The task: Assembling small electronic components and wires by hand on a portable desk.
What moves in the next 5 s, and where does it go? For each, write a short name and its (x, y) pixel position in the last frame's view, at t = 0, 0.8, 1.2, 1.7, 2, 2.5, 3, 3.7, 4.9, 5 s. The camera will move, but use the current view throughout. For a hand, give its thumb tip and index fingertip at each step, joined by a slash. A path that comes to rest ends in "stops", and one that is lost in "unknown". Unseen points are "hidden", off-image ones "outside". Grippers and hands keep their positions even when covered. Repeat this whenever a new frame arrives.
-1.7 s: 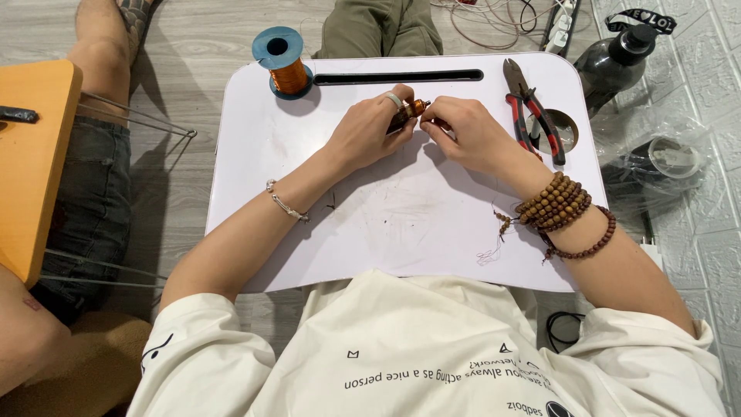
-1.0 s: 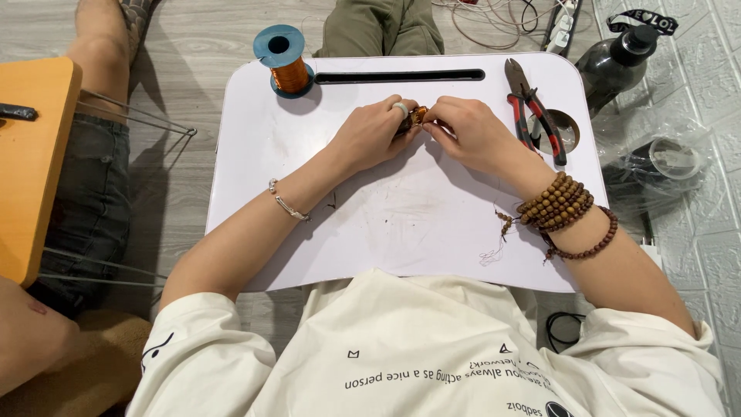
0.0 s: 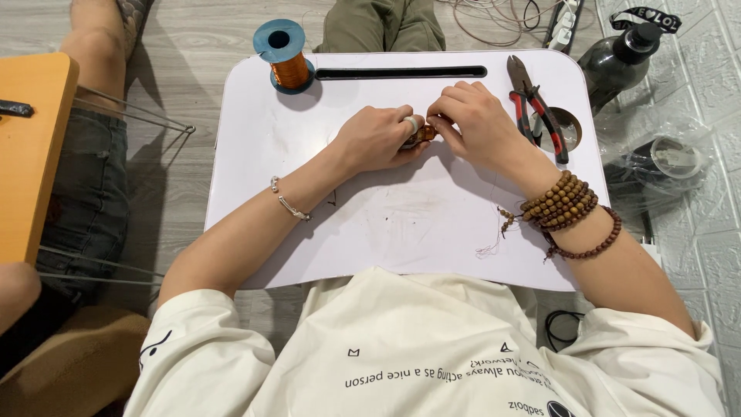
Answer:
small motor armature with copper windings: (419, 136) (422, 138) (424, 138) (419, 125) (427, 140) (434, 156) (433, 160) (435, 165) (429, 133) (427, 129)
thin loose strand of copper wire: (496, 218) (495, 215) (496, 215) (512, 221) (503, 205) (483, 182) (484, 185) (484, 188) (483, 207) (482, 207)
left hand: (418, 146)/(415, 122) (422, 146)/(420, 123) (422, 144)/(419, 124) (420, 137)/(418, 116) (431, 148)/(426, 129) (436, 163)/(427, 149) (432, 168)/(426, 152) (437, 169)/(431, 152) (430, 137)/(432, 121) (428, 135)/(430, 115)
right hand: (429, 118)/(433, 118) (431, 116)/(431, 117) (430, 114)/(430, 116) (444, 155)/(440, 161) (462, 126)/(458, 127) (466, 79)/(466, 79) (459, 81)/(462, 84) (458, 85)/(459, 88) (448, 106)/(429, 87) (444, 111)/(421, 95)

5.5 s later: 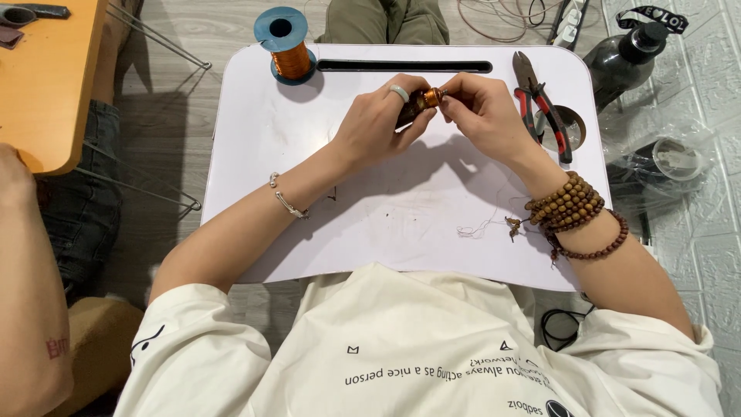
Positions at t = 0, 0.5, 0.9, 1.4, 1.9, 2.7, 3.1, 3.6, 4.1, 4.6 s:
small motor armature with copper windings: (419, 103) (404, 93) (409, 99) (415, 114) (417, 124) (423, 137) (426, 136) (429, 129) (415, 106) (413, 103)
thin loose strand of copper wire: (493, 208) (491, 223) (493, 225) (488, 221) (490, 218) (493, 199) (491, 201) stops
left hand: (430, 111)/(422, 87) (416, 97)/(415, 83) (415, 107)/(417, 91) (422, 122)/(416, 106) (423, 134)/(419, 116) (423, 148)/(419, 127) (425, 148)/(426, 126) (430, 137)/(437, 117) (424, 113)/(424, 91) (423, 111)/(421, 88)
right hand: (444, 105)/(435, 104) (433, 112)/(431, 114) (434, 116)/(434, 116) (436, 113)/(436, 114) (433, 112)/(436, 115) (437, 112)/(441, 111) (440, 114)/(443, 114) (441, 118)/(435, 119) (431, 123)/(430, 123) (427, 127)/(426, 126)

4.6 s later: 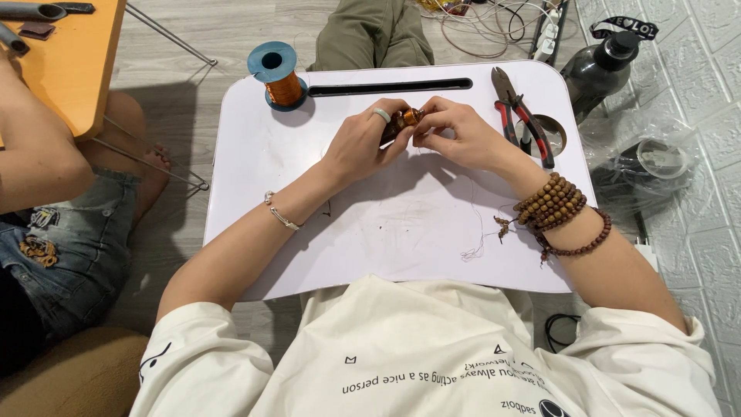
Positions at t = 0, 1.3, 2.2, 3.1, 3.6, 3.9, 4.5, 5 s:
small motor armature with copper windings: (399, 122) (389, 112) (383, 109) (395, 116) (394, 116) (389, 114) (396, 122) (393, 119)
left hand: (409, 129)/(405, 107) (403, 115)/(398, 101) (396, 104)/(393, 102) (402, 112)/(404, 114) (399, 111)/(402, 114) (395, 107)/(400, 112) (402, 115)/(406, 120) (395, 108)/(404, 115)
right hand: (414, 143)/(414, 141) (419, 141)/(407, 128) (428, 144)/(417, 132) (415, 138)/(423, 131) (416, 126)/(427, 127) (418, 137)/(424, 134) (420, 140)/(417, 133) (428, 132)/(421, 126)

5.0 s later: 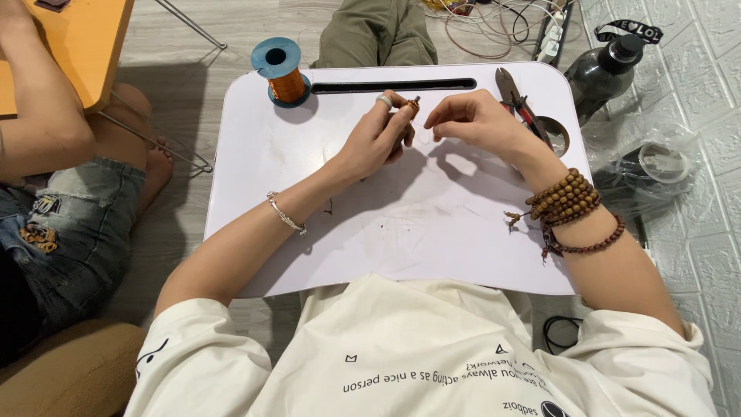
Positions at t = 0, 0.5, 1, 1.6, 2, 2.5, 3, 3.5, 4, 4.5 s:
small motor armature with copper windings: (401, 118) (389, 117) (380, 110) (383, 110) (387, 114) stops
thin loose strand of copper wire: (475, 197) (457, 175) (450, 166) (452, 146) (453, 191) (460, 187) (466, 191) (471, 197) (470, 203) (472, 206)
left hand: (403, 107)/(411, 114) (387, 92)/(397, 101) (378, 82)/(386, 91) (383, 87)/(389, 94) (388, 92)/(393, 100) (383, 89)/(396, 99) stops
right hand: (435, 132)/(428, 126) (441, 134)/(442, 136) (448, 137)/(457, 142) (462, 120)/(467, 121) (426, 121)/(427, 105) (430, 114)/(431, 118) (430, 120)/(425, 119) (429, 125)/(427, 134) (426, 129)/(426, 137) (443, 117)/(435, 126)

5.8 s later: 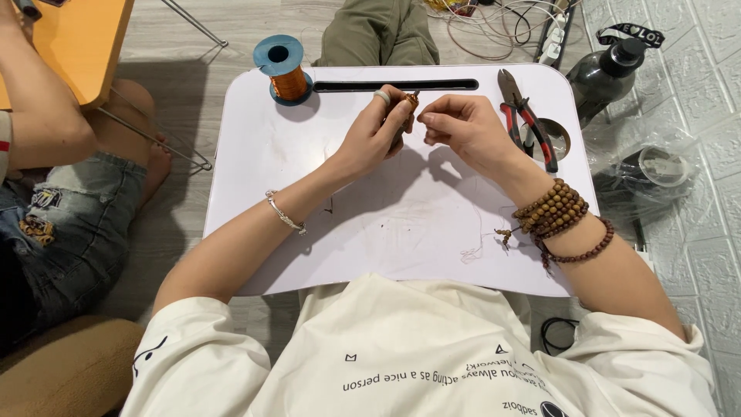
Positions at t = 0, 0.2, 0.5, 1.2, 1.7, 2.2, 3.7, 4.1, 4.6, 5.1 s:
thin loose strand of copper wire: (478, 208) (475, 208) (480, 209) (485, 200) (477, 207) (459, 184) (456, 176) (448, 184) (446, 185) (439, 192)
right hand: (425, 118)/(421, 115) (426, 121)/(423, 119) (429, 128)/(424, 123) (439, 123)/(435, 118) (442, 127)/(442, 124) (454, 112)/(457, 113) (448, 135)/(443, 127) (444, 157)/(429, 154) (451, 132)/(432, 127) (426, 143)/(412, 137)

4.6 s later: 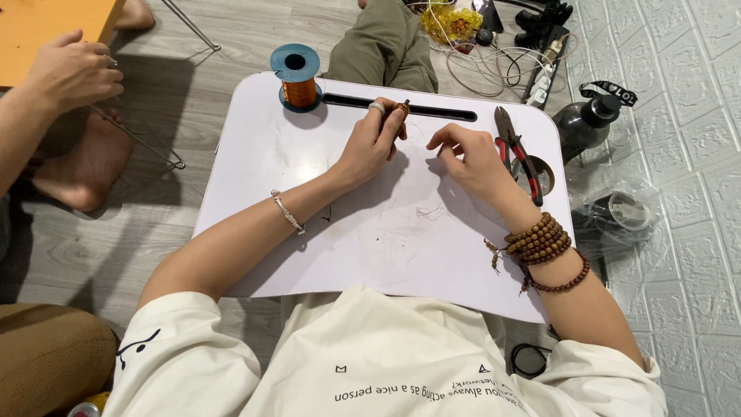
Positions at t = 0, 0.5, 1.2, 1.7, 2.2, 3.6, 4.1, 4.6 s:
small motor armature with copper windings: (394, 120) (395, 121) (401, 130) (403, 130) (404, 136) (409, 148) (411, 158) (411, 155)
thin loose strand of copper wire: (435, 199) (429, 205) (427, 229) (442, 225) (466, 246) (452, 237) (455, 239) (445, 225)
left hand: (398, 111)/(404, 118) (399, 112)/(404, 117) (403, 121)/(408, 127) (405, 123)/(412, 130) (406, 126)/(412, 133) (420, 153)/(422, 154) (427, 163)/(420, 167) (429, 159)/(421, 166)
right hand: (444, 150)/(428, 143) (421, 158)/(408, 150) (408, 177)/(402, 174) (416, 148)/(414, 133) (426, 142)/(423, 139) (427, 141)/(430, 144) (424, 144)/(431, 148) (435, 143)/(442, 113)

